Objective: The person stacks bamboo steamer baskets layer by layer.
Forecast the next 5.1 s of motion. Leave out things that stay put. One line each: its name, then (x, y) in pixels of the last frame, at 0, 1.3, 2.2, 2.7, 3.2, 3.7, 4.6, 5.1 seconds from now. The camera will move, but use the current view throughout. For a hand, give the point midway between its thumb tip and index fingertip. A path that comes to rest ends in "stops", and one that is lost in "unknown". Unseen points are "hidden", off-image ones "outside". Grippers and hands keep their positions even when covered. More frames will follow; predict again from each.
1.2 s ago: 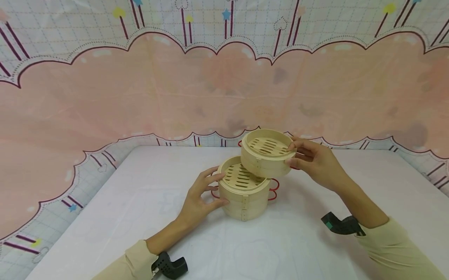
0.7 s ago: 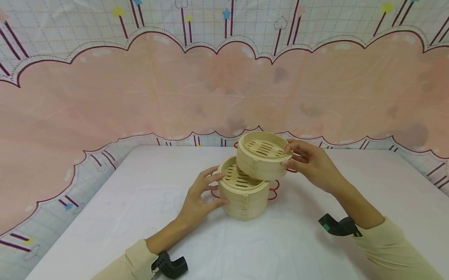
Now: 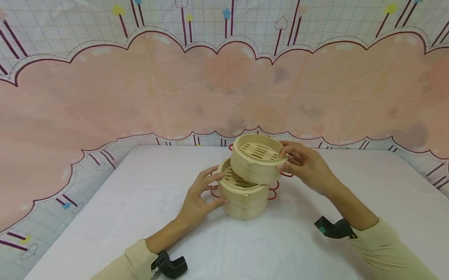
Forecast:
bamboo steamer basket with red handles: (257, 159) (254, 163) (249, 165) (248, 166) (246, 167) stops
left hand: (221, 187) (221, 188) (216, 182) (216, 184) (216, 185) (216, 181) (209, 169) (216, 168)
right hand: (275, 162) (269, 168) (264, 171) unknown

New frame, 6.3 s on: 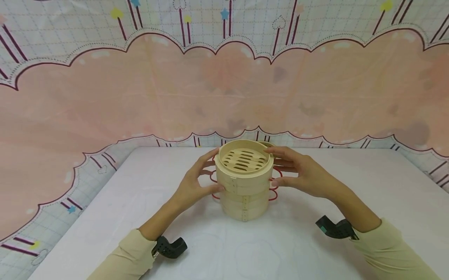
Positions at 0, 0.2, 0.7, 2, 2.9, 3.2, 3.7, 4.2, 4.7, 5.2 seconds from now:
right hand: (264, 167) (264, 167) (265, 163) (262, 163) (260, 162) (259, 162) (259, 162) (260, 161) (265, 154) (277, 145)

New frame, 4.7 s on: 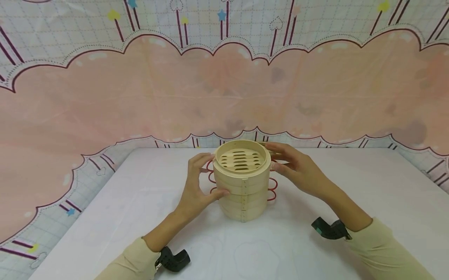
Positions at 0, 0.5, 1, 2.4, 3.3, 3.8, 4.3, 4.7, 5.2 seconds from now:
right hand: (263, 155) (275, 145) (278, 145) (268, 165) (270, 166) (272, 169) (276, 165) (277, 161) (279, 156)

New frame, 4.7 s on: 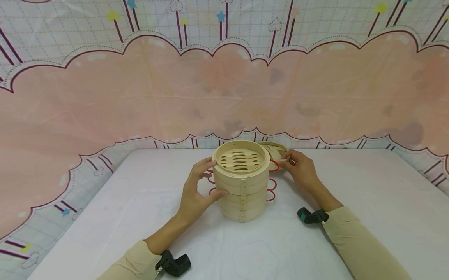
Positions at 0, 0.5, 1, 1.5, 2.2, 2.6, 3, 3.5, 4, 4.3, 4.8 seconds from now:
woven bamboo steamer lid: (272, 154) (273, 149) (271, 137) (274, 128) (270, 130) (267, 132) (262, 134) (258, 139) (254, 143) (251, 145) (247, 147)
right hand: (276, 162) (278, 157) (281, 146) (285, 138) (284, 139) (281, 141) (277, 141) (274, 145) (270, 149) (268, 150) (265, 152)

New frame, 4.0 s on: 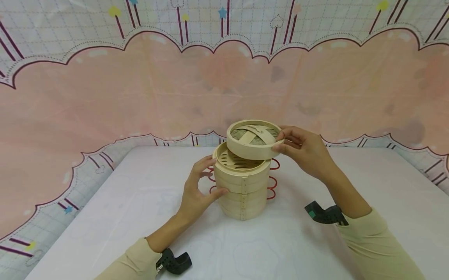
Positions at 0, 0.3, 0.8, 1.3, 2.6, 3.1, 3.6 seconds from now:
woven bamboo steamer lid: (255, 139) (252, 141) (248, 143) (246, 143) (241, 148) stops
right hand: (271, 145) (269, 146) (266, 148) (265, 149) (260, 154) stops

